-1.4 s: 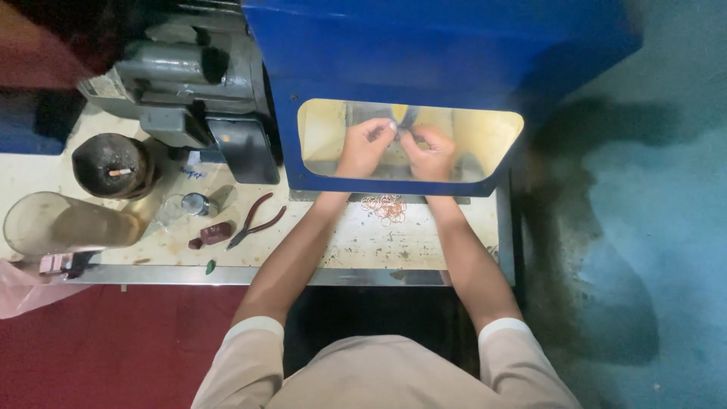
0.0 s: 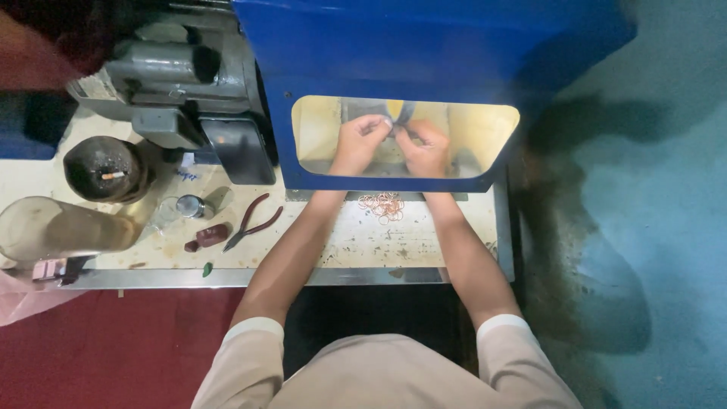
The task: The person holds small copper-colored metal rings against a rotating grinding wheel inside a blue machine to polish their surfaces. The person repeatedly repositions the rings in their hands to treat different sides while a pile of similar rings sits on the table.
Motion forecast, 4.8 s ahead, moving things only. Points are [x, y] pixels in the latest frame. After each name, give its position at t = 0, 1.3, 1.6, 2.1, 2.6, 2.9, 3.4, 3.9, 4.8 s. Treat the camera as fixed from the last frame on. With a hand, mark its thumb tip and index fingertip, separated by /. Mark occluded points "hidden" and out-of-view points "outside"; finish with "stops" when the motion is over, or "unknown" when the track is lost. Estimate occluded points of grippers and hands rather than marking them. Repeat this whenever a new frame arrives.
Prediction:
small copper-colored ring: [392, 125] [389, 124] [390, 124] [388, 130] [386, 127] [384, 127] [385, 124] [352, 107] hidden
small dark gripping pad: [398, 131] [395, 130] [397, 128] [396, 134] [397, 130] [394, 128] [394, 127] [359, 211] [395, 132]
left hand: [392, 121]/[392, 118] [390, 121]/[390, 118] [392, 119]/[394, 118] [390, 128]/[394, 128] [390, 130]/[388, 120] [387, 129]/[384, 119] [390, 124]/[385, 117] [355, 106]/[355, 102] [389, 130]/[388, 121]
right hand: [396, 126]/[397, 126] [394, 128]/[396, 128] [393, 127]/[395, 130] [386, 135]/[391, 133] [388, 130]/[391, 131] [387, 127]/[390, 128] [386, 125]/[390, 128] [365, 206]/[372, 207] [390, 127]/[395, 129]

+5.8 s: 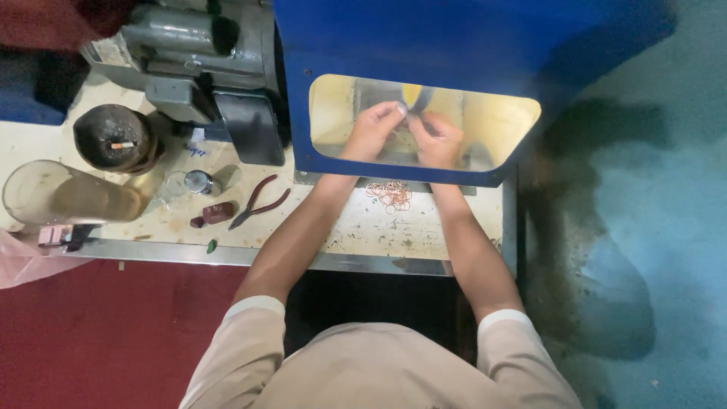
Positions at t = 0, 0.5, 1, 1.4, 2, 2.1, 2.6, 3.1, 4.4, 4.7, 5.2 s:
small copper-colored ring: [406, 111] [411, 115] hidden hidden hidden [386, 104] [406, 118] [404, 115] [409, 111] [402, 115] [400, 110]
small dark gripping pad: [412, 117] [414, 122] [395, 166] [395, 166] [395, 166] [395, 166] [409, 122] [410, 120] [420, 115] [408, 119] [405, 113]
left hand: [408, 106]/[409, 105] [408, 112]/[411, 109] [346, 94]/[349, 98] [339, 94]/[341, 94] [349, 93]/[348, 91] [367, 99]/[357, 93] [405, 125]/[407, 115] [404, 114]/[404, 108] [406, 111]/[406, 103] [398, 115]/[396, 107] [398, 111]/[395, 105]
right hand: [408, 113]/[408, 118] [412, 120]/[416, 122] [430, 112]/[428, 114] [431, 113]/[432, 110] [384, 109]/[400, 105] [383, 108]/[393, 105] [407, 118]/[412, 116] [407, 117]/[408, 119] [412, 121]/[419, 115] [409, 119]/[414, 116] [402, 115]/[409, 108]

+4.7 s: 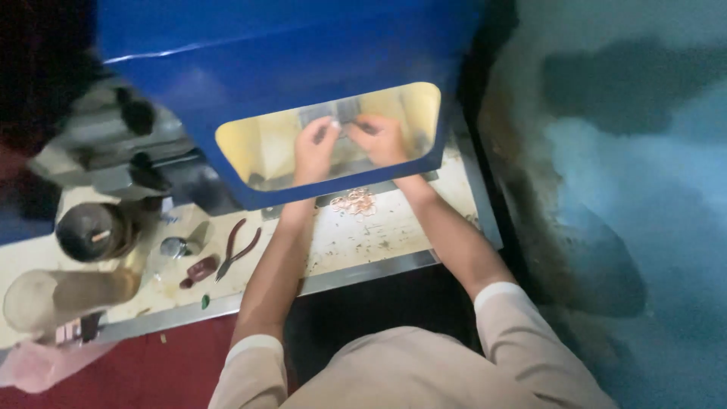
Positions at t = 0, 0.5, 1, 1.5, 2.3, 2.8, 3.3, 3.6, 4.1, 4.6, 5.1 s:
right hand: [346, 127]/[351, 122] [334, 125]/[342, 116] [338, 121]/[342, 122] [337, 123]/[341, 125] [335, 121]/[338, 125] [333, 130]/[338, 126] [329, 120]/[331, 128] [337, 123]/[343, 125] [337, 122]/[339, 126] [336, 114]/[340, 124] [330, 122]/[334, 124]

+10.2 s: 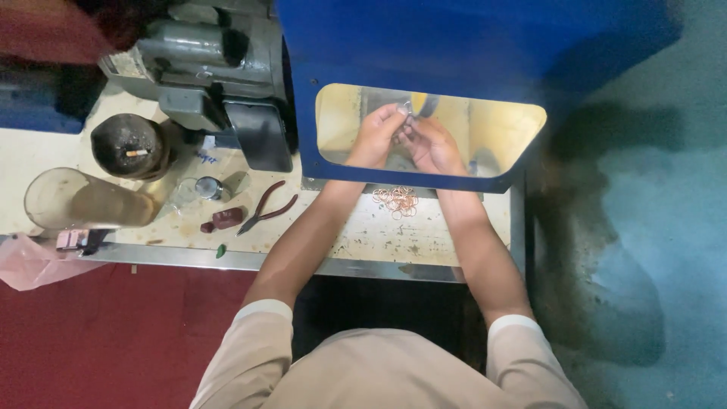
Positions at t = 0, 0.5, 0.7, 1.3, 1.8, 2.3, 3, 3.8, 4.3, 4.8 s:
small copper-colored ring: [406, 110] [383, 95] [381, 97] hidden hidden hidden hidden hidden hidden hidden
small copper-colored ring: hidden hidden hidden [386, 103] [404, 122] [408, 122] [410, 114] [410, 114] [412, 125] [409, 115]
small dark gripping pad: [410, 119] [404, 150] [403, 151] [399, 155] [409, 128] [414, 125] [417, 122] [416, 121] [417, 130] [414, 122]
left hand: [407, 111]/[410, 110] [383, 95]/[383, 96] [382, 97]/[378, 99] [389, 103]/[368, 89] [406, 121]/[402, 106] [413, 120]/[414, 117] [411, 110]/[411, 106] [413, 114]/[413, 111] [417, 123]/[417, 125] [410, 110]/[414, 111]
right hand: [409, 120]/[415, 120] [395, 161]/[403, 143] [407, 126]/[435, 96] [389, 177]/[387, 155] [401, 130]/[411, 126] [411, 124]/[415, 129] [415, 114]/[417, 117] [413, 118]/[415, 118] [413, 127]/[419, 130] [413, 120]/[419, 116]

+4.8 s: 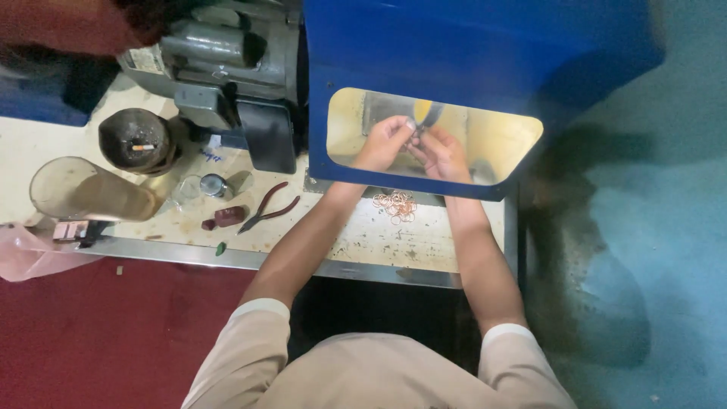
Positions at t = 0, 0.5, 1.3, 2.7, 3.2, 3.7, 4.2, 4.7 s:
small copper-colored ring: hidden hidden hidden hidden [401, 133] [417, 137] stops
small dark gripping pad: [419, 134] [418, 139] [418, 134] hidden [409, 154] [422, 141] [423, 136] [418, 140]
left hand: [415, 123]/[419, 124] [413, 133]/[418, 137] [416, 127]/[417, 123] [398, 203]/[398, 190] [403, 130]/[408, 127] [418, 137]/[420, 132] [419, 126]/[419, 122] [417, 130]/[418, 126]
right hand: [418, 132]/[424, 129] [412, 136]/[419, 134] [417, 130]/[420, 133] [415, 136]/[439, 114] [401, 165]/[407, 154] [418, 141]/[424, 146] [423, 132]/[425, 138] [409, 139]/[416, 142]

